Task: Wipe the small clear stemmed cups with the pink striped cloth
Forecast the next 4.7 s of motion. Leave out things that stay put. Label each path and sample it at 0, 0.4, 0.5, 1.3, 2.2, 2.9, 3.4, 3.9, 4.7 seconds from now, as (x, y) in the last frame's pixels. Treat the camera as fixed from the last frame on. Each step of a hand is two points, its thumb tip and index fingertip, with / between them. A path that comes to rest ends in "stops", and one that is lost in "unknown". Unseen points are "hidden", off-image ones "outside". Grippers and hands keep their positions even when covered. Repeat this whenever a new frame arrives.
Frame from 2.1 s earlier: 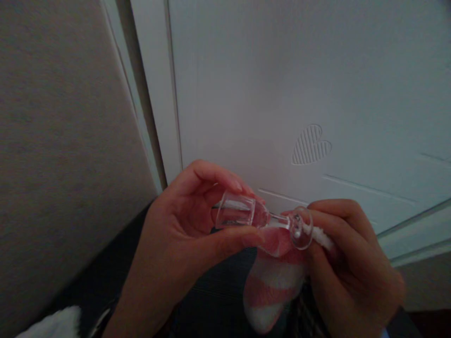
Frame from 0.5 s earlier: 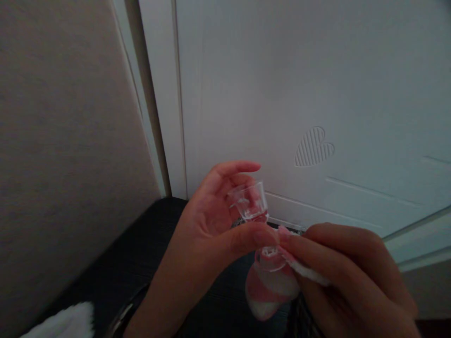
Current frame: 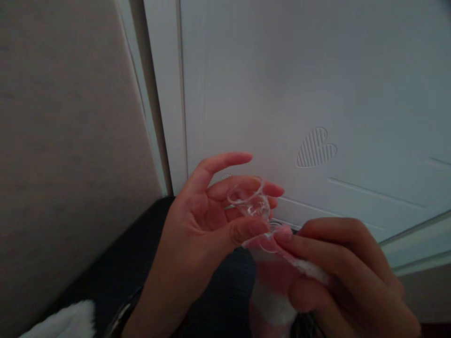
small clear stemmed cup: (256, 211) (261, 215) (264, 224) (255, 225) (257, 221) (267, 213) (267, 216) stops
left hand: (271, 218)/(251, 159) (282, 228)/(271, 173) (281, 228)/(274, 179) (280, 216)/(269, 186) (274, 220)/(263, 211) (276, 208)/(273, 192) (271, 208)/(260, 161) (278, 225)/(262, 162) (281, 228)/(266, 169)
right hand: (281, 284)/(276, 248) (294, 244)/(281, 238) (299, 245)/(286, 237) unknown

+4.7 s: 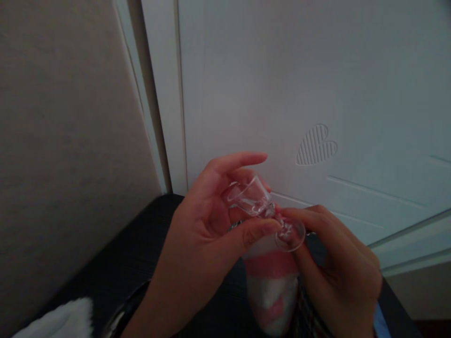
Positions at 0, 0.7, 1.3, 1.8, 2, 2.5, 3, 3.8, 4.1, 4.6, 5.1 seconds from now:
small clear stemmed cup: (264, 209) (253, 203) (256, 209) (253, 205) (257, 209) (253, 204) (266, 207) (277, 228) (256, 213) (248, 218) (246, 217)
pink and white striped cloth: (271, 277) (261, 268) (271, 269) (276, 271) (266, 266) (271, 262) (274, 259) (284, 275) (261, 273) (254, 279) (244, 272)
left hand: (280, 220)/(265, 161) (273, 208)/(262, 200) (273, 207)/(265, 202) (277, 212)/(262, 202) (279, 218)/(265, 207) (276, 206)/(266, 196) (285, 219)/(280, 202) (287, 257)/(307, 233) (272, 220)/(268, 207) (275, 211)/(256, 205) (266, 203)/(253, 201)
right hand: (283, 228)/(275, 224) (293, 234)/(285, 232) (289, 232)/(284, 234) (286, 231)/(282, 235) (294, 228)/(289, 231) (289, 226)/(287, 224) (293, 218)/(294, 212) (287, 218)/(288, 221) (267, 232)/(269, 239) (263, 237)/(260, 246) (273, 248)/(260, 243)

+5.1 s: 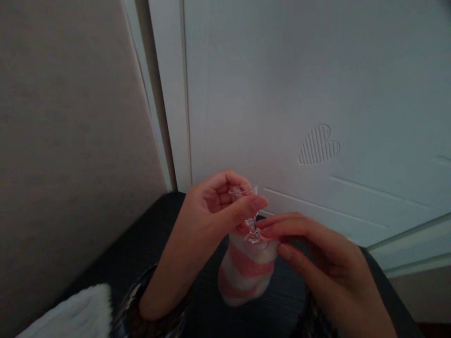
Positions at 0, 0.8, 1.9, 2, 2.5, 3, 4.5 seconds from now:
small clear stemmed cup: (249, 214) (265, 210) (303, 200) (311, 201) (324, 215) (304, 215) (278, 216)
pink and white striped cloth: (247, 265) (259, 272) (246, 267) (250, 266) (268, 251) (262, 251) (251, 246)
left hand: (268, 202)/(255, 199) (279, 223)/(278, 205) (283, 210)/(270, 218) (285, 210)/(269, 217) (277, 197)/(278, 210) (290, 228)/(281, 211) (273, 221)/(276, 220)
right hand: (274, 243)/(261, 239) (274, 237)/(284, 223) (283, 216)/(280, 210) (290, 210)/(284, 209) (291, 213)/(291, 218) (282, 217)/(290, 209) (281, 223)/(292, 216)

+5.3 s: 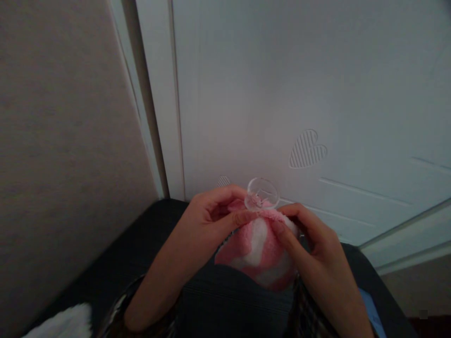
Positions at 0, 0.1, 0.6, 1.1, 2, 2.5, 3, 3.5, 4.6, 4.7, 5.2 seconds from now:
small clear stemmed cup: (261, 198) (265, 202) (249, 199) (247, 197) (247, 196) (252, 199) (248, 198) (259, 217) (258, 221) (258, 224) (268, 220)
pink and white striped cloth: (258, 246) (248, 244) (252, 246) (258, 271) (248, 266) (241, 256) (241, 265) (252, 265) (253, 259) (251, 260) (257, 266)
left hand: (259, 211)/(265, 210) (264, 218)/(266, 217) (261, 210)/(263, 209) (261, 210)/(262, 208) (265, 214)/(257, 204) (270, 220)/(259, 211) (264, 217)/(262, 211) (263, 217)/(266, 222) (265, 227)/(277, 214) (265, 228)/(279, 216) (289, 243)/(275, 210)
right hand: (272, 222)/(270, 227) (267, 224)/(267, 220) (277, 223)/(277, 222) (263, 224)/(262, 232) (285, 222)/(262, 227) (264, 227)/(263, 229) (268, 225)/(267, 226) (266, 219)/(263, 239) (274, 215)/(272, 234) (272, 216)/(270, 233) (276, 213)/(277, 231)

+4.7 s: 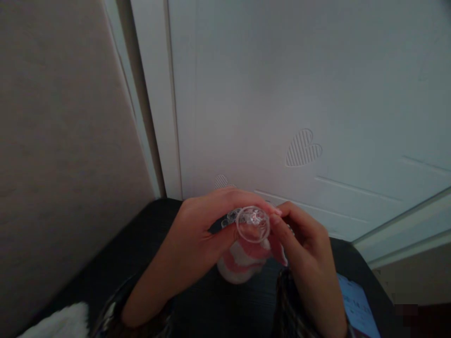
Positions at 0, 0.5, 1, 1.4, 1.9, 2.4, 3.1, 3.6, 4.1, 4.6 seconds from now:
small clear stemmed cup: (254, 222) (264, 217) (276, 256) (260, 203) (252, 201) (260, 214) (263, 214) (262, 216) (265, 209) (262, 219)
pink and white striped cloth: (248, 255) (253, 261) (246, 268) (256, 252) (251, 257) (253, 257) (255, 252) (260, 258) (257, 247) (255, 261)
left hand: (261, 225)/(274, 214) (283, 238)/(270, 208) (291, 245)/(309, 210) (260, 204)/(265, 170) (268, 209)/(266, 180) (266, 220)/(289, 205) (278, 222)/(280, 204) (289, 231)/(279, 204) (279, 223)/(277, 197) (286, 238)/(283, 207)
right hand: (268, 213)/(266, 230) (271, 211)/(272, 228) (273, 211)/(273, 227) (280, 210)/(278, 230) (270, 212)/(269, 233) (269, 215)/(268, 231) (271, 212)/(271, 231) (273, 212)/(274, 230) stops

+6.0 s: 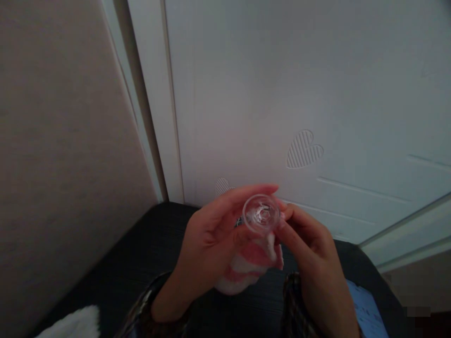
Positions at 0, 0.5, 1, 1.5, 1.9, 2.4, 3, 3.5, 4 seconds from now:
small clear stemmed cup: (262, 214) (260, 211) (262, 219) (263, 213) (264, 211) (262, 216) (272, 209) (261, 217) (265, 224)
pink and white striped cloth: (251, 259) (285, 227) (279, 244) (278, 240) (278, 236) (273, 232) (278, 238) (283, 228) (282, 230)
left hand: (272, 229)/(279, 191) (269, 207)/(257, 204) (267, 222)/(267, 220) (274, 222)/(261, 199) (263, 222)/(264, 211) (266, 226)/(265, 194) (257, 225)/(273, 223) (274, 228)/(265, 208) (266, 233)/(274, 231)
right hand: (270, 216)/(271, 235) (284, 212)/(284, 230) (287, 210)/(285, 224) (288, 210)/(286, 224) (289, 211)/(288, 226) (290, 211)/(286, 228) (290, 212)/(286, 225) stops

